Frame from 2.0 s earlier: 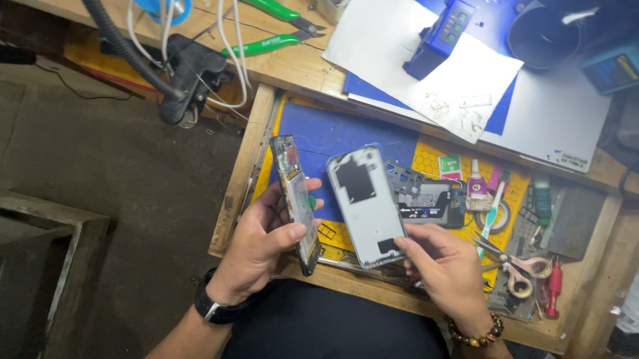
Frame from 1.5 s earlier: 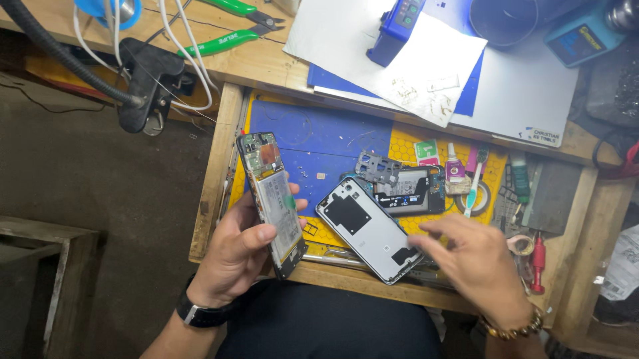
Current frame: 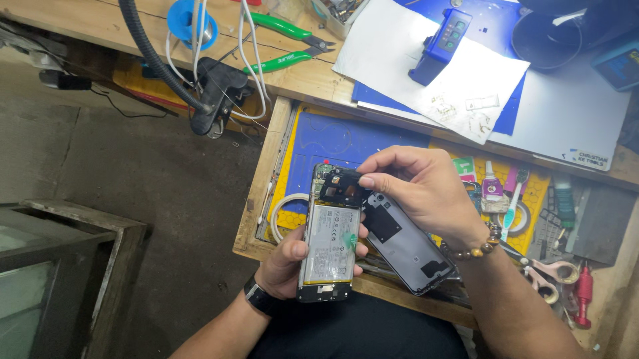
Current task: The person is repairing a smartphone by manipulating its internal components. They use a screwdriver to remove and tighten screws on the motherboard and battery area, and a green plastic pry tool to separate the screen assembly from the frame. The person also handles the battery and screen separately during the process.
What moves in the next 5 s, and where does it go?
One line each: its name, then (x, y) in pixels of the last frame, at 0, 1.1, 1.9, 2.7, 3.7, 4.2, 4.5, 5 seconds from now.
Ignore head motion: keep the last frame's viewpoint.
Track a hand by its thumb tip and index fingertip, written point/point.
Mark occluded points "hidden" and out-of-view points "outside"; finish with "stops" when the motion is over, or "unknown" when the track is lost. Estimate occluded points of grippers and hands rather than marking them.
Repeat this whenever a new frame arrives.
opened smartphone with exposed battery: (332, 235) (335, 232) (356, 227) (362, 223) stops
black motherboard cover plate: (342, 186) (343, 183) (359, 180) hidden hidden hidden hidden hidden
left hand: (305, 244)/(358, 214) (309, 244)/(362, 212) (356, 248)/(367, 200) (363, 249)/(367, 194) (365, 250)/(369, 200) (365, 250)/(371, 197) (365, 250)/(371, 198) (365, 256)/(374, 201)
right hand: (366, 182)/(360, 174) (366, 179)/(366, 166) (348, 223)/(358, 174) (361, 208)/(366, 169) (364, 212)/(370, 170) (362, 211)/(371, 168) (364, 211)/(371, 170) (364, 218)/(372, 175)

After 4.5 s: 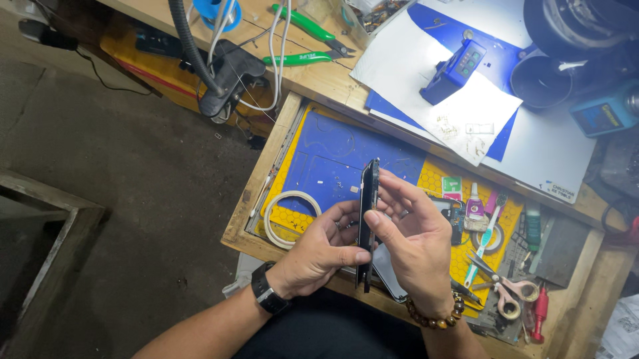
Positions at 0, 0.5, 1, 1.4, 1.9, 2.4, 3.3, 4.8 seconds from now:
opened smartphone with exposed battery: (367, 225) (369, 228) (369, 235) (372, 236) (369, 233) (364, 209) (366, 212) (369, 261)
left hand: (366, 254)/(370, 203) (366, 259)/(375, 206) (365, 264)/(377, 212) (370, 269)/(378, 212) (374, 263)/(377, 212) (381, 254)/(364, 203) (378, 257)/(368, 208) (348, 273)/(395, 248)
right hand: (370, 215)/(381, 176) (370, 221)/(383, 181) (368, 228)/(381, 188) (371, 229)/(384, 189) (371, 227)/(383, 183) (354, 226)/(369, 213) (354, 232)/(366, 222) (391, 216)/(393, 193)

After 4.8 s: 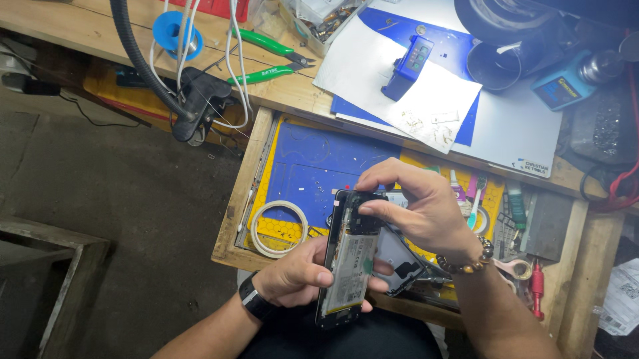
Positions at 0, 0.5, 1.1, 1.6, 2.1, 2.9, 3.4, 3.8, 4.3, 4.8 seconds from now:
opened smartphone with exposed battery: (349, 259) (343, 260) (344, 265) (351, 267) (354, 266) (343, 256) (323, 248) (336, 253) (339, 259) (340, 263)
black motherboard cover plate: (361, 211) (354, 212) (359, 217) (366, 224) (369, 226) (353, 208) (325, 196) (342, 203) (346, 210) (348, 216)
left hand: (328, 273)/(377, 244) (317, 268)/(377, 242) (320, 276)/(378, 250) (332, 288)/(376, 252) (336, 289)/(376, 248) (316, 273)/(367, 235) (299, 267)/(352, 223) (306, 274)/(364, 229) (312, 278)/(364, 236) (313, 283)/(363, 237)
right hand: (365, 212)/(363, 190) (356, 205)/(365, 200) (360, 220)/(361, 191) (366, 222)/(358, 204) (369, 222)/(364, 210) (396, 245)/(403, 223) (378, 299)/(377, 276) (387, 205)/(376, 186) (377, 207)/(369, 194) (382, 210)/(377, 198)

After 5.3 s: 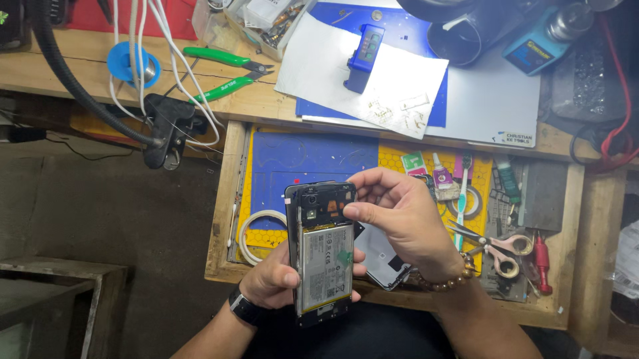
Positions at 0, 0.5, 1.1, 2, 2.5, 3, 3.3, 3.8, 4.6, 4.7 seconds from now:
opened smartphone with exposed battery: (323, 253) (324, 254) (304, 222) (276, 191) (278, 191) (267, 192) (253, 189) (238, 215) (278, 231) (284, 232)
phone back cover with grey inside: (377, 250) (377, 250) (377, 250) (382, 235) (401, 199) (354, 182) stops
black motherboard cover plate: (324, 205) (325, 205) (297, 180) (264, 151) (270, 155) (254, 152) (234, 147) (219, 173) (263, 188) (271, 190)
silver screwdriver with red cap: hidden hidden (362, 270) (362, 270) (362, 270) (366, 276) (412, 248) (342, 217) (375, 206) (380, 206)
left hand: (294, 274)/(346, 231) (299, 275)/(349, 231) (290, 257)/(331, 202) (265, 230)/(304, 170) (270, 234)/(308, 176) (253, 230)/(298, 171) (237, 232)/(285, 165) (227, 255)/(271, 186) (263, 259)/(299, 200) (270, 260)/(306, 202)
right hand: (352, 209)/(348, 186) (354, 209)/(348, 186) (474, 203)/(477, 195) (432, 248)/(431, 237) (450, 219)/(451, 213) (420, 284)/(415, 268) (408, 255)/(417, 226) (332, 221)/(346, 203) (371, 212)/(400, 189) (375, 212)/(406, 188)

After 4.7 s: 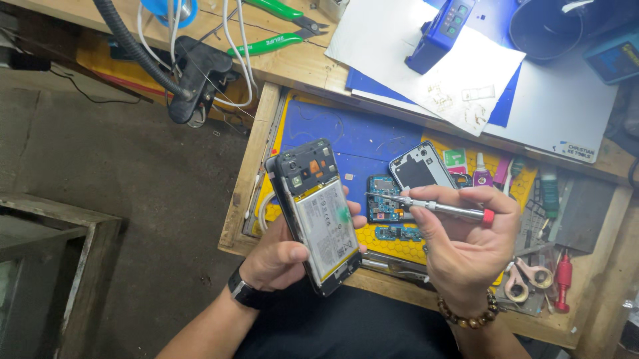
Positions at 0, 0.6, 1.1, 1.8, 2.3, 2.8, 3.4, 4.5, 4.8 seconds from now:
opened smartphone with exposed battery: (316, 216) (325, 224) (326, 223) (325, 222) (326, 222) (327, 220) (328, 220) (328, 227) (329, 228)
black motherboard cover plate: (309, 168) (318, 173) (320, 172) (319, 170) (319, 170) (320, 169) (322, 169) (326, 178) (326, 179)
silver screwdriver with red cap: (435, 206) (430, 206) (429, 206) (428, 209) (426, 209) (422, 220) (416, 225) (417, 210) (417, 209)
left hand: (304, 247)/(341, 186) (312, 253)/(347, 182) (313, 251)/(348, 185) (310, 248)/(350, 187) (311, 248)/(346, 184) (314, 245)/(347, 182) (315, 245)/(348, 184) (320, 254)/(352, 202) (320, 256)/(352, 203)
right hand: (420, 210)/(465, 190) (418, 211)/(457, 190) (416, 211)/(455, 189) (413, 214)/(453, 191) (412, 214)/(451, 191) (403, 225)/(445, 208) (394, 230)/(438, 212) (399, 219)/(444, 194) (397, 217)/(439, 194)

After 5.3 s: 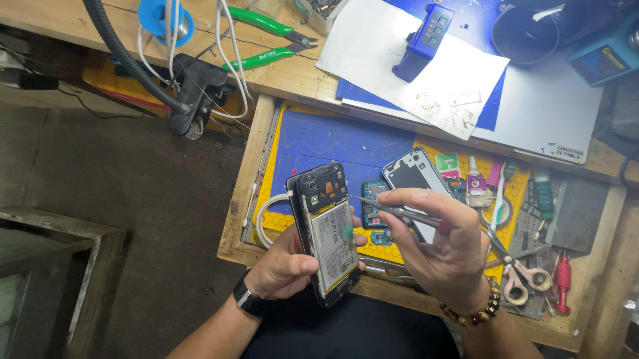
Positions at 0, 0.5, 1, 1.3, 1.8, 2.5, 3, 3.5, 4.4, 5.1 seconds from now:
opened smartphone with exposed battery: (326, 233) (326, 235) (328, 236) (328, 235) (329, 235) (329, 237) (330, 234) (329, 237) (333, 248) (334, 251)
black motherboard cover plate: (323, 186) (324, 188) (328, 189) (327, 187) (329, 186) (330, 188) (330, 185) (329, 188) (338, 202) (340, 205)
silver screwdriver with red cap: (402, 212) (400, 212) (406, 200) (403, 198) (406, 197) (405, 202) (405, 197) (438, 191) (388, 173) (390, 171)
left hand: (316, 261)/(348, 209) (317, 262)/(349, 210) (317, 261)/(350, 212) (318, 259)/(349, 209) (317, 258)/(349, 210) (318, 258)/(350, 211) (318, 255)/(351, 209) (313, 259)/(351, 211) (312, 272)/(355, 220) (315, 273)/(357, 222)
right hand: (386, 221)/(418, 195) (384, 219)/(414, 194) (392, 210)/(413, 180) (392, 203)/(412, 177) (391, 203)/(414, 174) (387, 204)/(412, 178) (389, 204)/(412, 176) (425, 193)/(452, 155) (373, 187)/(360, 184) (372, 189)/(360, 185)

